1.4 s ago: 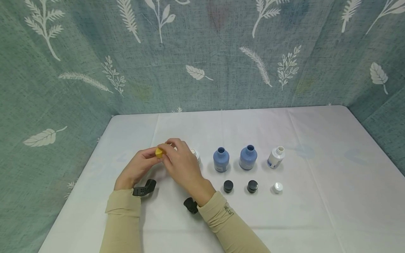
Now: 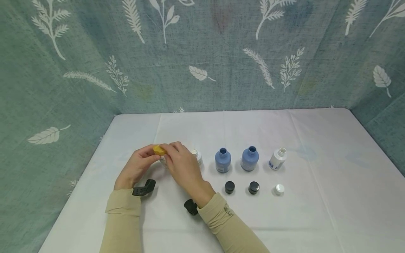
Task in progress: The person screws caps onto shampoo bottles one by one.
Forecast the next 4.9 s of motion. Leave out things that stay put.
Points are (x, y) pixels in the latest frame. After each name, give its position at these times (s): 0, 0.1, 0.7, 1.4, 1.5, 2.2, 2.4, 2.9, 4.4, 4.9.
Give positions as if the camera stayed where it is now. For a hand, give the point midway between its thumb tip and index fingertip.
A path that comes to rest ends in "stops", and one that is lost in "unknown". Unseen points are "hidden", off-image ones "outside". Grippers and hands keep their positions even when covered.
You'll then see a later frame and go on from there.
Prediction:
left hand: (155, 152) (154, 152) (150, 151) (151, 150) (151, 150) (140, 131) (139, 125) (165, 125) (187, 143) (191, 151)
right hand: (156, 150) (156, 150) (153, 152) (154, 151) (154, 150) (175, 127) (184, 123) (203, 125) (188, 180) (188, 193)

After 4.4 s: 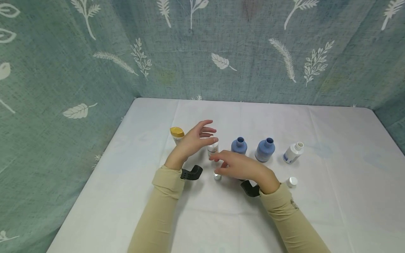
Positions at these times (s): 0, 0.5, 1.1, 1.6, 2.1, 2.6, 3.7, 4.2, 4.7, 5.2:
small shiny white cap: (217, 176) (214, 177) (214, 172) (220, 150) (218, 136) (214, 132) (212, 139) stops
left hand: (208, 130) (209, 139) (209, 141) (209, 142) stops
right hand: (205, 165) (205, 178) (205, 173) (210, 152) (209, 135) (206, 131) (203, 138) stops

